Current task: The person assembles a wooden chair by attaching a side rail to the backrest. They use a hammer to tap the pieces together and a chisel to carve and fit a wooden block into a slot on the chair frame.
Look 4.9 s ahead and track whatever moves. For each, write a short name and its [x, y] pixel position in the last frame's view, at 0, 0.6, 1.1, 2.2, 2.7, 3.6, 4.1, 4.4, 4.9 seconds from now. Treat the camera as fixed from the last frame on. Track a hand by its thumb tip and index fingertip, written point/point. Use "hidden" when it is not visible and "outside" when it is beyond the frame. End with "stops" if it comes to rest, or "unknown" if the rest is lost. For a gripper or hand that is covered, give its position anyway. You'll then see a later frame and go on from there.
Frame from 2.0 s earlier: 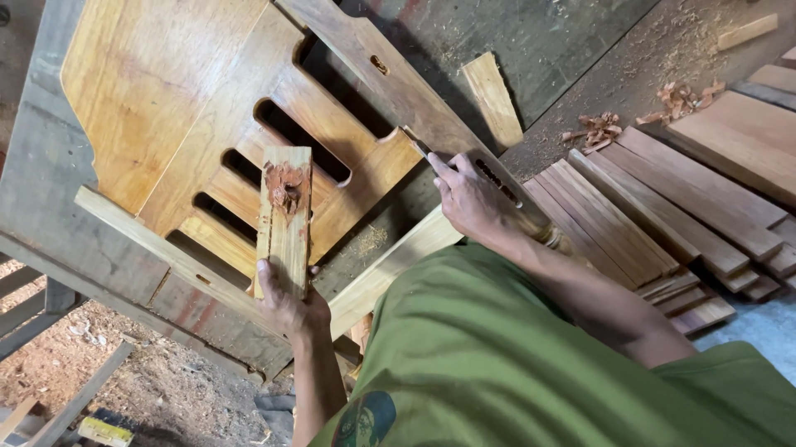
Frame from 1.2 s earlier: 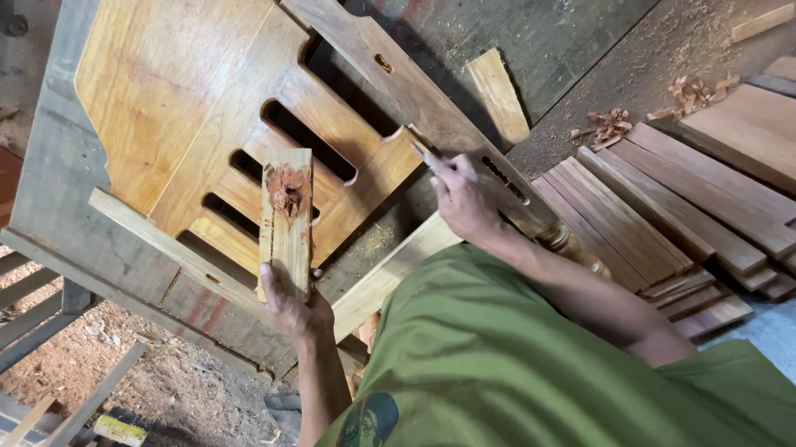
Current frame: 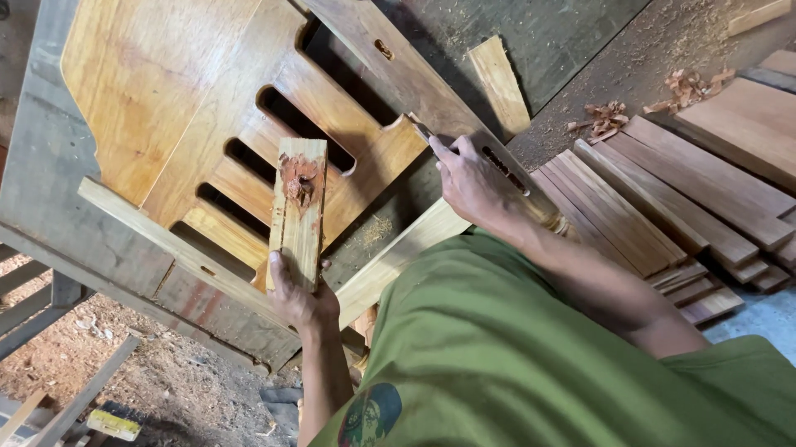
small wooden board with reddish putty: [297, 215] [297, 213] [298, 213] [306, 212] [308, 213] [315, 203] [313, 210] [333, 206] [337, 207]
small dark-handled chisel: [430, 138] [429, 140] [431, 136] [433, 138] [435, 137] [448, 151] [436, 164] [382, 195] [396, 218]
left hand: [274, 255]/[277, 260] [272, 252]/[276, 256] [277, 260]/[281, 263] [282, 252]/[287, 253] [282, 254]/[287, 249] [288, 240]/[297, 243] [293, 249]/[299, 251] [311, 239]/[319, 245] [315, 231]/[326, 233]
right hand: [443, 166]/[430, 144] [438, 165]/[425, 141] [446, 162]/[429, 139] [448, 163]/[432, 141] [450, 152]/[435, 138] [459, 173]/[446, 151] [447, 184]/[433, 168] [402, 210]/[396, 206] [417, 220]/[393, 209]

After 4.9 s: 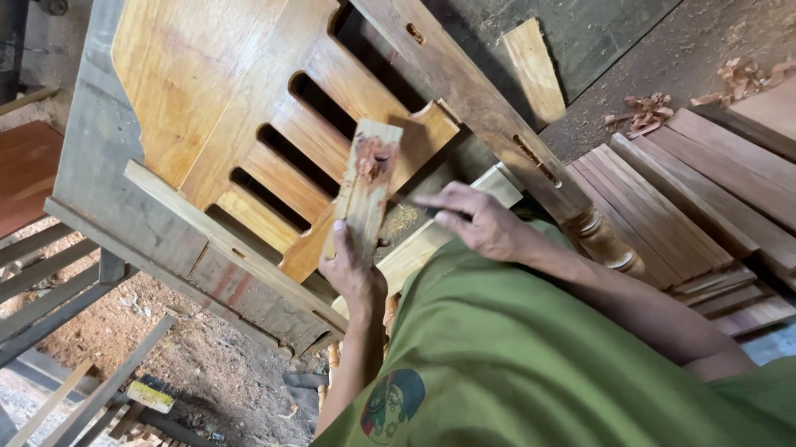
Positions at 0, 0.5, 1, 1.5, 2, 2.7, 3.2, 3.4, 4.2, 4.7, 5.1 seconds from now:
small wooden board with reddish putty: [364, 194] [343, 195] [341, 196] [346, 193] [345, 199] [344, 199] [344, 197] [347, 198] [354, 179] [344, 171] [332, 165]
small dark-handled chisel: [423, 206] [469, 138] [474, 133] [475, 135] [477, 147] [475, 146] [476, 146] [488, 153] [408, 148] [392, 152] [383, 159]
left hand: [342, 216]/[353, 220] [322, 230]/[333, 235] [318, 229]/[326, 236] [321, 230]/[326, 238] [319, 235]/[323, 247] [322, 239]/[326, 244] [323, 230]/[329, 235] [325, 227]/[331, 232] [337, 217]/[352, 225] [327, 206]/[342, 213] [316, 199]/[329, 202]
right hand: [443, 209]/[420, 197] [478, 164]/[471, 140] [487, 150]/[472, 129] [489, 153]/[474, 134] [489, 165]/[477, 146] [487, 165]/[474, 141] [487, 166]/[476, 145] [500, 169]/[486, 150] [419, 158]/[405, 146] [411, 159]/[393, 151] [396, 155]/[374, 145]

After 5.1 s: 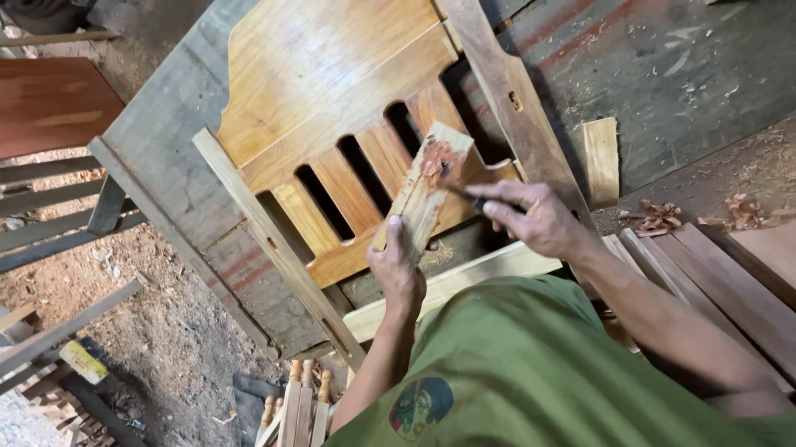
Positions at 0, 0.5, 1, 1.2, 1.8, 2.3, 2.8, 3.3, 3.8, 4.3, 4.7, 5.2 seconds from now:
small wooden board with reddish putty: [423, 191] [368, 199] [379, 197] [383, 195] [381, 199] [379, 198] [382, 197] [378, 203] [378, 204] [385, 199] [380, 204] [376, 204]
small dark-handled chisel: [475, 200] [468, 56] [460, 53] [466, 63] [450, 60] [462, 62] [474, 57] [464, 53] [465, 56] [466, 70] [466, 62] [458, 59]
left hand: [399, 217]/[408, 223] [347, 227]/[354, 229] [354, 223]/[363, 222] [357, 219]/[366, 220] [356, 224]/[362, 223] [355, 223]/[364, 225] [357, 225]/[361, 225] [355, 229]/[360, 229] [354, 231]/[360, 230] [361, 221]/[366, 229] [354, 230]/[358, 230] [351, 230]/[357, 232]
right hand: [489, 200]/[471, 186] [474, 69]/[468, 48] [462, 78]/[461, 52] [473, 78]/[467, 57] [454, 69]/[450, 47] [466, 79]/[465, 54] [477, 73]/[473, 53] [466, 63]/[462, 46] [469, 69]/[464, 49] [466, 97]/[463, 72] [468, 76]/[466, 51] [459, 77]/[459, 50]

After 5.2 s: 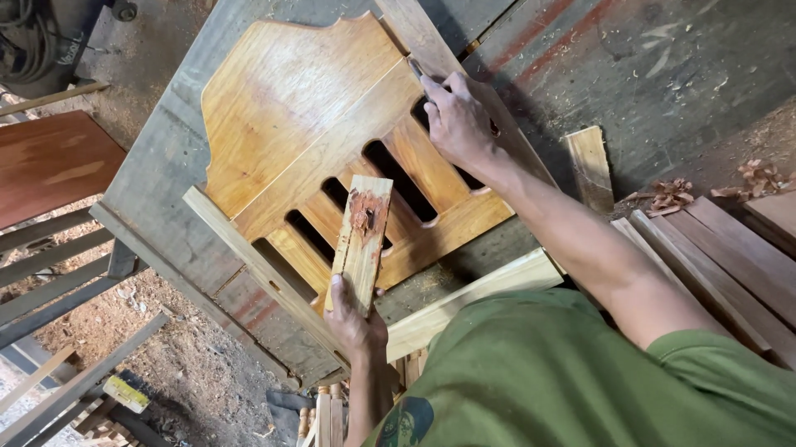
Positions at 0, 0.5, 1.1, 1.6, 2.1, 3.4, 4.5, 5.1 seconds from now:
small dark-handled chisel: [424, 84] [427, 88] [436, 102] [447, 113] [439, 98] [411, 226] [443, 104] [446, 109]
left hand: [338, 276]/[345, 275] [340, 276]/[347, 272] [343, 270]/[350, 272] [346, 269]/[353, 271] [342, 274]/[349, 274] [349, 268]/[361, 267] [341, 269]/[349, 270] [344, 269]/[352, 272]
right hand: [428, 103]/[424, 76] [434, 108]/[428, 81] [440, 121]/[434, 96] [452, 135]/[451, 105] [456, 122]/[446, 95] [425, 231]/[412, 222] [447, 119]/[442, 98] [454, 126]/[446, 108]

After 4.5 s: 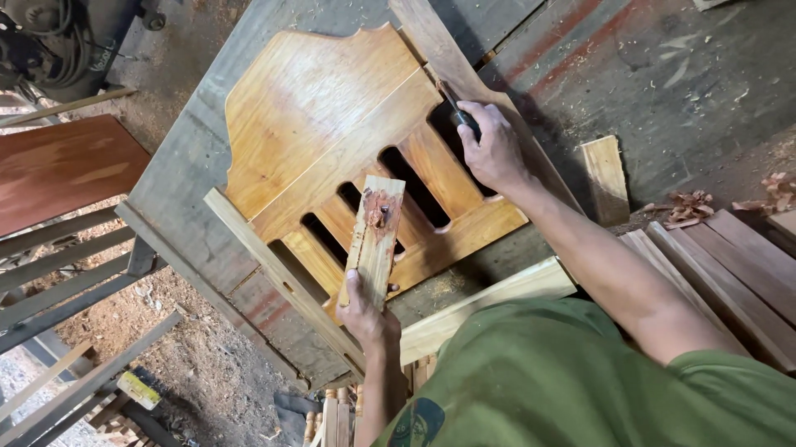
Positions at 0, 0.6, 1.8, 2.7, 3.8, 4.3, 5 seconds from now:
small dark-handled chisel: [456, 110] [459, 116] [464, 127] [458, 111] [437, 131] [460, 123] [448, 166]
right hand: [460, 126]/[456, 105] [467, 132]/[459, 115] [469, 143]/[464, 122] [464, 140]/[458, 117] [448, 149]/[437, 127] [468, 144]/[458, 121] [458, 180]/[441, 160]

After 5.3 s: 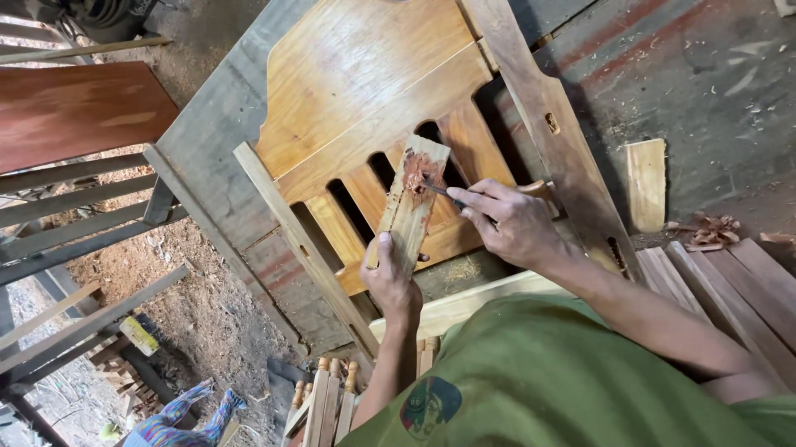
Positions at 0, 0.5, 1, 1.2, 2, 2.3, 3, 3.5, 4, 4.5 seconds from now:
small wooden board with reddish putty: [408, 206] [407, 205] [379, 215] [379, 213] [384, 216] [388, 210] [382, 212] stops
small dark-handled chisel: [449, 195] [446, 208] [486, 67] [474, 37] [469, 34] [472, 26] [457, 3] [467, 19] stops
left hand: [384, 238]/[398, 238] [386, 232]/[405, 238] [359, 242]/[370, 247] [358, 241]/[374, 241] [364, 245]/[374, 246] [365, 237]/[375, 236] stops
right hand: [463, 210]/[450, 193] [457, 214]/[440, 202] [492, 85]/[485, 62] [479, 53]/[475, 26] [472, 49]/[470, 34] [475, 39]/[476, 14] [458, 14]/outside [471, 33]/[469, 12] [479, 35]/[476, 17] [470, 35]/[470, 15]

